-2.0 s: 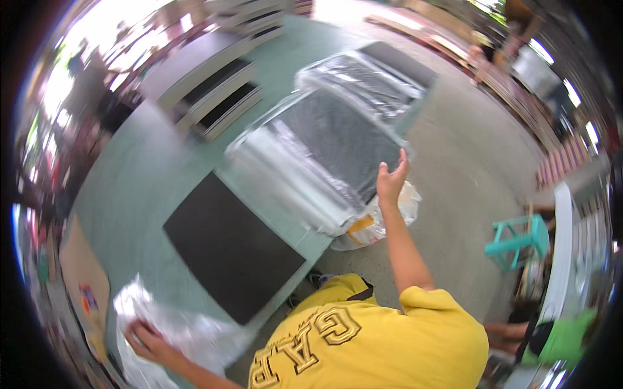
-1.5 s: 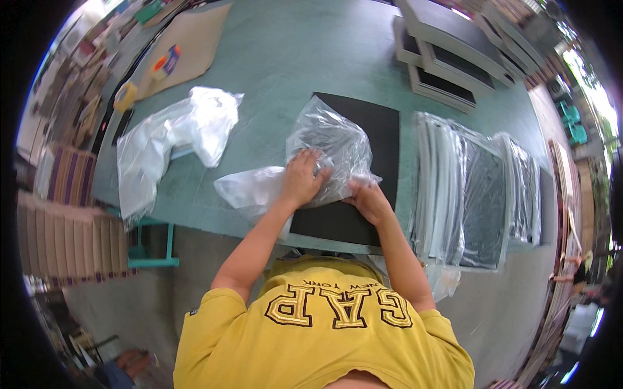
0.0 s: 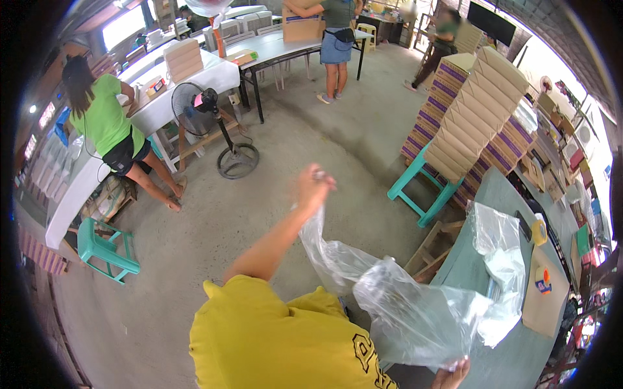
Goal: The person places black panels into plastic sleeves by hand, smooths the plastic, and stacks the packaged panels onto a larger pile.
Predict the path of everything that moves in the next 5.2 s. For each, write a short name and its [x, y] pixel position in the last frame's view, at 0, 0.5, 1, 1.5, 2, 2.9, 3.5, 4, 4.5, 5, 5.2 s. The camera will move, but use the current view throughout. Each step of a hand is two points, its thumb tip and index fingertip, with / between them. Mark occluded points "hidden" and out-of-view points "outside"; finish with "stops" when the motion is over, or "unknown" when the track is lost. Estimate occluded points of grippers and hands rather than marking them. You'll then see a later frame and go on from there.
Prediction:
clear plastic sleeve: [414, 316] [417, 313] [407, 286] [426, 329] [458, 336] [469, 304] [449, 303] outside outside outside outside
clear plastic sleeve: [331, 255] hidden hidden hidden hidden [397, 264] [401, 301] [430, 350] [448, 355] [462, 330] [460, 339]
left hand: [327, 184]/[325, 177] [454, 327]/[443, 320] [432, 328]/[442, 310] [479, 291]/[473, 299] [427, 324]/[409, 325] [409, 284]/[409, 280] [445, 250]/[448, 244] [459, 380]/[460, 388] [474, 378]/[472, 388] [496, 361]/[495, 365] [445, 337]/[439, 335]
right hand: [460, 365]/[460, 358] [463, 315]/[454, 310] [465, 309]/[463, 305] [438, 332]/[433, 317] [477, 343]/[479, 325] [479, 348]/[479, 347] [447, 363]/[456, 350] outside outside outside outside

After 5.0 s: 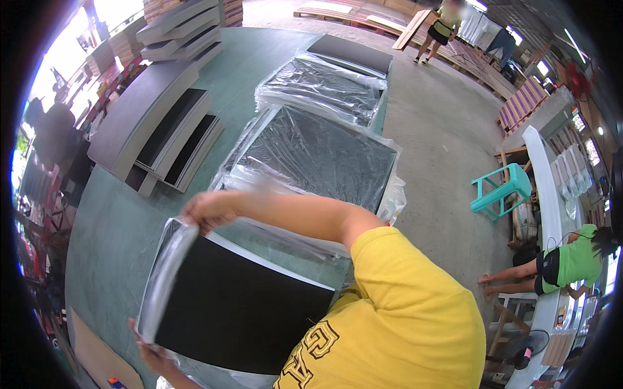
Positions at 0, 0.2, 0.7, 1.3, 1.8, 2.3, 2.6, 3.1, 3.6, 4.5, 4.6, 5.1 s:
black panel with white back: [238, 303] [244, 303] [244, 303] [253, 301] [271, 310] [273, 169] [310, 149] [319, 164] stops
clear plastic sleeve: [165, 277] [217, 294] [219, 288] [244, 297] [266, 307] [272, 167] [309, 149] [319, 164] stops
clear plastic sleeve: [219, 377] [221, 374] [226, 363] hidden hidden [248, 355] [243, 339] [224, 346] [229, 313] [238, 305] [245, 314] [312, 314]
left hand: [149, 341]/[145, 332] [231, 364]/[239, 365] [242, 317]/[239, 320] [271, 365]/[265, 362] [276, 376]/[272, 375] [286, 359]/[292, 358] [250, 360]/[254, 358] [188, 348]/[190, 345] [238, 294]/[233, 290] [263, 295]/[265, 300] [283, 288]/[283, 293] [285, 277]/[286, 281]
right hand: [181, 222]/[182, 229] [274, 269]/[289, 273] [258, 323]/[236, 307] [322, 288]/[300, 274] [352, 304]/[335, 291] [353, 170]/[348, 167] [382, 181]/[379, 177] [321, 211]/[318, 208] [281, 242]/[268, 277] [279, 264]/[278, 267] [278, 277]/[280, 287] [317, 274]/[321, 277]

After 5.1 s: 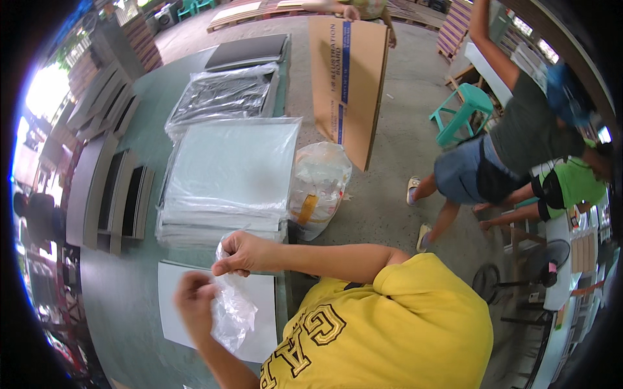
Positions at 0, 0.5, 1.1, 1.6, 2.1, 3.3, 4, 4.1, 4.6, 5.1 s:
black panel with white back: [216, 311] [216, 311] [216, 311] [216, 311] [216, 311] [217, 307] [223, 301] [226, 298] [222, 304] [203, 160]
clear plastic sleeve: [232, 306] [189, 275] [226, 320] [219, 294] [206, 331] [214, 303] [208, 297] [222, 296] [224, 304] [204, 159]
left hand: [201, 279]/[204, 283] [157, 283]/[147, 280] [185, 290]/[181, 290] [237, 359]/[219, 349] [226, 363]/[217, 365] [260, 369]/[262, 364] [229, 359]/[223, 358] [249, 363]/[241, 361] [267, 377]/[268, 375] [242, 344]/[247, 341]
right hand: [214, 270]/[228, 271] [230, 284]/[241, 278] [252, 343]/[259, 341] [232, 265]/[226, 259] [198, 300]/[197, 300] [267, 269]/[269, 264] [249, 264]/[229, 260] [270, 269]/[247, 265] [296, 280]/[273, 271] [258, 154]/[259, 137]

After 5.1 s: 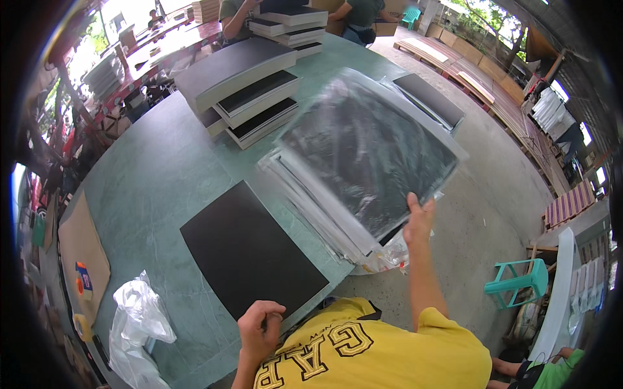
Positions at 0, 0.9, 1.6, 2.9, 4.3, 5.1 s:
black panel with white back: [368, 156] [349, 170] [360, 176] stops
clear plastic sleeve: [368, 156] [349, 170] [360, 176] stops
clear plastic sleeve: hidden [141, 314] [235, 264] [232, 261] [240, 260] [230, 274]
clear plastic sleeve: hidden hidden [193, 304] [185, 304] [220, 318] [203, 255]
left hand: [271, 310]/[279, 311] [122, 316]/[119, 317] [248, 259]/[230, 243] [141, 315]/[142, 312] [194, 290]/[200, 291] [211, 312]/[204, 311]
right hand: [411, 194]/[419, 182] [383, 174]/[386, 161] [271, 251]/[268, 265] [275, 239]/[269, 241] [256, 216]/[254, 243] [279, 262]/[276, 254]

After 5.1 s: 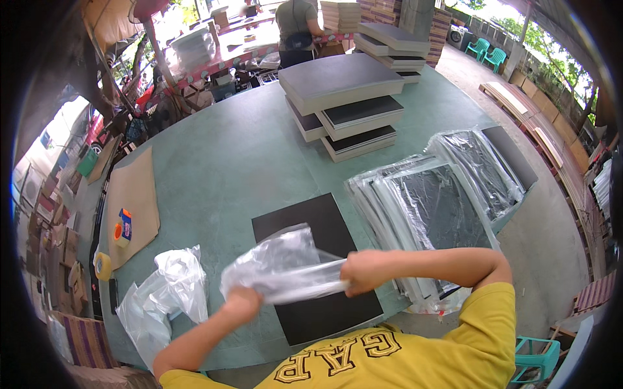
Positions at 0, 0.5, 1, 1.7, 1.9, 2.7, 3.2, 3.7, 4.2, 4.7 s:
black panel with white back: [316, 267] [316, 267] [316, 267] [316, 267] [316, 267] [317, 265] [306, 273] [375, 192] [443, 232] [445, 231]
clear plastic sleeve: [297, 280] [290, 232] [291, 214] [310, 254] [306, 253] [315, 263] [306, 270] [375, 192] [443, 232] [445, 231]
clear plastic sleeve: [273, 253] [272, 304] [264, 290] [265, 343] [248, 321] [243, 344] [252, 366] [279, 328] [284, 331] [246, 271]
left hand: [260, 307]/[253, 304] [242, 247]/[242, 233] [245, 223]/[250, 213] [265, 311]/[263, 306] [302, 300]/[293, 287] [283, 328]/[281, 319] [279, 341]/[281, 337] [312, 325]/[317, 323] [272, 306]/[278, 305] [316, 232]/[310, 225]
right hand: [352, 284]/[351, 276] [336, 211]/[325, 197] [340, 194]/[332, 189] [377, 290]/[384, 294] [339, 291]/[343, 269] [384, 299]/[377, 277] [380, 320]/[378, 303] [440, 226]/[449, 218] [476, 277]/[483, 272] [348, 240]/[328, 244]

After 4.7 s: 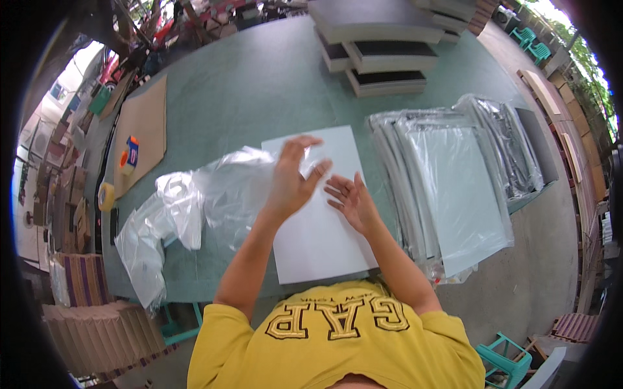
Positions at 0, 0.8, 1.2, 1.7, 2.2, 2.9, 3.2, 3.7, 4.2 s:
clear plastic sleeve: [238, 193] [262, 185] [279, 190] [287, 185] [288, 187] [289, 182] [259, 173] [239, 163] [274, 148]
left hand: [322, 157]/[317, 148] [306, 178]/[295, 163] [291, 178]/[278, 161] [291, 180]/[279, 161] [288, 178]/[282, 172] [217, 160]/[222, 166] [323, 178]/[318, 193] [234, 158]/[235, 173] [261, 166]/[262, 180]
right hand: [356, 175]/[334, 177] [319, 177]/[322, 163] [333, 218]/[340, 213] [356, 145]/[350, 149] [348, 166]/[350, 173] [347, 169]/[342, 170] [324, 160]/[317, 177] [342, 149]/[336, 164] [314, 144]/[312, 157]

